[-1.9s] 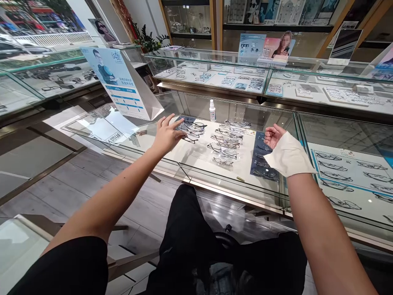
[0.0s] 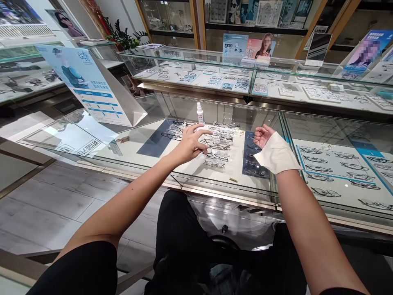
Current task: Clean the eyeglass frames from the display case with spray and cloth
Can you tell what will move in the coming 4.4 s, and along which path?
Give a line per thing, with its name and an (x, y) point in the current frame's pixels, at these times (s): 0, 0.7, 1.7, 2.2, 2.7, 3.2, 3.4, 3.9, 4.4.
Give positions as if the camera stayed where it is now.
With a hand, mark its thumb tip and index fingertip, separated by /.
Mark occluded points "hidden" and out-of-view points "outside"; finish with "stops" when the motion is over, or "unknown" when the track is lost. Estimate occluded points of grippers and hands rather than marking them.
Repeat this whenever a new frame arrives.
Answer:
thin-rimmed eyeglasses with tag: (216, 155) (217, 157) (240, 123) (240, 125) (242, 128) (242, 127) (242, 126) (238, 122) (236, 121)
left hand: (205, 147)/(205, 155) (212, 156)/(206, 161) (240, 125)/(232, 129) (241, 125)/(230, 125) (243, 127)/(233, 127) (243, 127)/(240, 131) (243, 125)/(239, 131) (233, 113)/(228, 118) (230, 111)/(225, 115)
right hand: (261, 123)/(261, 128) (260, 122)/(260, 128) (258, 124)/(262, 130) (241, 131)/(240, 134) (241, 131)/(242, 137) (241, 130)/(243, 136) (243, 129)/(243, 135) (250, 123)/(252, 131) (246, 126)/(248, 131)

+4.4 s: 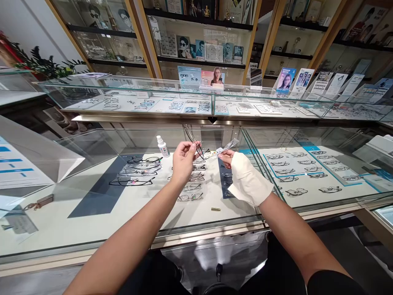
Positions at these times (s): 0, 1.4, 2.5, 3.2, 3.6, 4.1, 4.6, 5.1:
thin-rimmed eyeglasses with tag: (206, 149) (209, 162) (204, 148) (211, 150) (216, 155) (222, 153) stops
small white spray bottle: (163, 147) (163, 147) (163, 147) (163, 147) (163, 147) (163, 147) (169, 150) (171, 151)
left hand: (198, 143)/(193, 147) (213, 157)/(210, 161) (208, 152)/(207, 154) (212, 154)/(211, 157) (216, 157)/(216, 160) (174, 141)/(164, 131) (171, 150)/(175, 140) (178, 153)/(180, 146)
right hand: (217, 155)/(221, 158) (228, 155)/(219, 160) (231, 155)/(213, 150) (221, 155)/(215, 150) (212, 162)/(208, 160) (220, 154)/(216, 155) (223, 152)/(220, 154) (224, 152)/(220, 154)

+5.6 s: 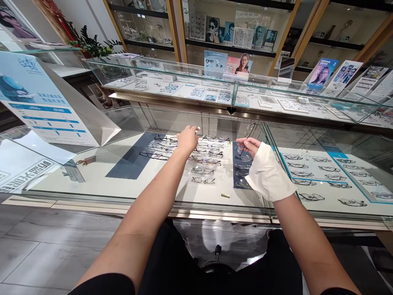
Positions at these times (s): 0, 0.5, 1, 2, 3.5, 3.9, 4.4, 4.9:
thin-rimmed eyeglasses with tag: (244, 143) (244, 143) (243, 141) (233, 145) (247, 139) (256, 133) (257, 131) (252, 131)
small white spray bottle: (192, 132) (196, 123) (215, 130) (224, 143) (191, 127) (195, 128) stops
left hand: (197, 137)/(199, 131) (198, 131)/(197, 121) (216, 125)/(218, 125) (231, 133)/(220, 150) (196, 133)/(192, 125) (229, 141)/(228, 137) (262, 179)/(257, 168) (261, 183)/(260, 177)
right hand: (243, 140)/(239, 142) (244, 141)/(239, 143) (243, 140)/(237, 144) (237, 148)/(233, 155) (250, 138)/(245, 141) (260, 132)/(253, 134) (259, 130)/(250, 132) (253, 132)/(243, 134)

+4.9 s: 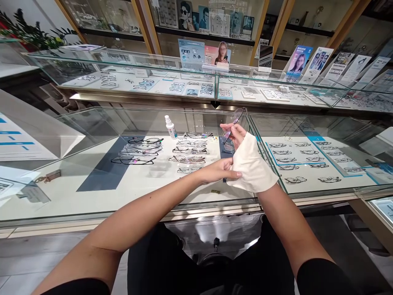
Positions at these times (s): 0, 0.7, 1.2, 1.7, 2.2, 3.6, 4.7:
thin-rimmed eyeglasses with tag: (232, 125) (240, 121) (234, 128) (229, 130) (229, 128) (227, 130) (224, 130)
cream cleaning cloth: (252, 166) (226, 154) (207, 143) (214, 142) (222, 145) (221, 151) (218, 145)
left hand: (244, 177)/(245, 170) (220, 151)/(217, 154) (213, 134)/(206, 133) (223, 142)/(219, 137) (220, 136)/(221, 147) (225, 138)/(221, 147) (231, 148)/(226, 143)
right hand: (232, 126)/(224, 129) (235, 124)/(230, 127) (234, 126)/(229, 131) (229, 130)/(224, 135) (230, 129)/(224, 133) (228, 132)/(222, 136) (226, 133)/(221, 137)

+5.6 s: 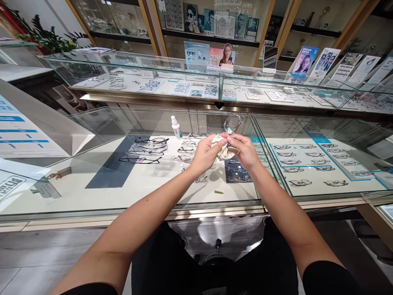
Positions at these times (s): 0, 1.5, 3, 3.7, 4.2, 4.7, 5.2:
thin-rimmed eyeglasses with tag: (230, 133) (231, 133) (225, 144) (224, 144) (224, 143) (226, 154) (224, 153)
cream cleaning cloth: (223, 147) (225, 148) (219, 139) (219, 143) (219, 144) (214, 147) (213, 146)
left hand: (232, 139)/(226, 144) (234, 148)/(226, 145) (228, 142)/(223, 138) (224, 142)/(221, 138) (222, 132)/(218, 139) (221, 131)/(216, 140) (220, 131)/(215, 141)
right hand: (227, 138)/(224, 139) (230, 135)/(227, 136) (223, 146)/(222, 149) (225, 145)/(225, 151) (226, 143)/(227, 151) (222, 149)/(222, 157) (220, 150)/(220, 157)

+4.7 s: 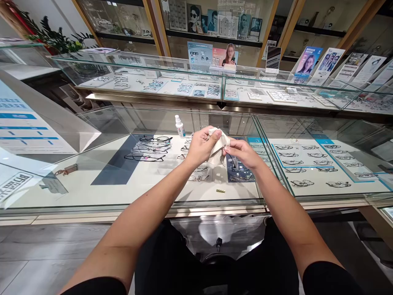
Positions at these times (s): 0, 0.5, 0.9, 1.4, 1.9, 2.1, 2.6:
thin-rimmed eyeglasses with tag: (228, 152) (227, 152) (243, 131) (235, 135) (238, 130) (244, 128) (256, 124)
cream cleaning cloth: (217, 146) (216, 145) (219, 135) (214, 124) (226, 134) (225, 137) (236, 147)
left hand: (225, 130)/(218, 139) (223, 130)/(218, 140) (203, 114)/(211, 124) (216, 129)/(221, 138) (228, 142)/(226, 152) (226, 139)/(226, 151) (238, 149)/(243, 148)
right hand: (225, 148)/(224, 156) (223, 148)/(223, 156) (244, 128)/(241, 136) (235, 133)/(233, 138) (237, 130)/(236, 137) (245, 125)/(242, 132) (257, 121)/(253, 127)

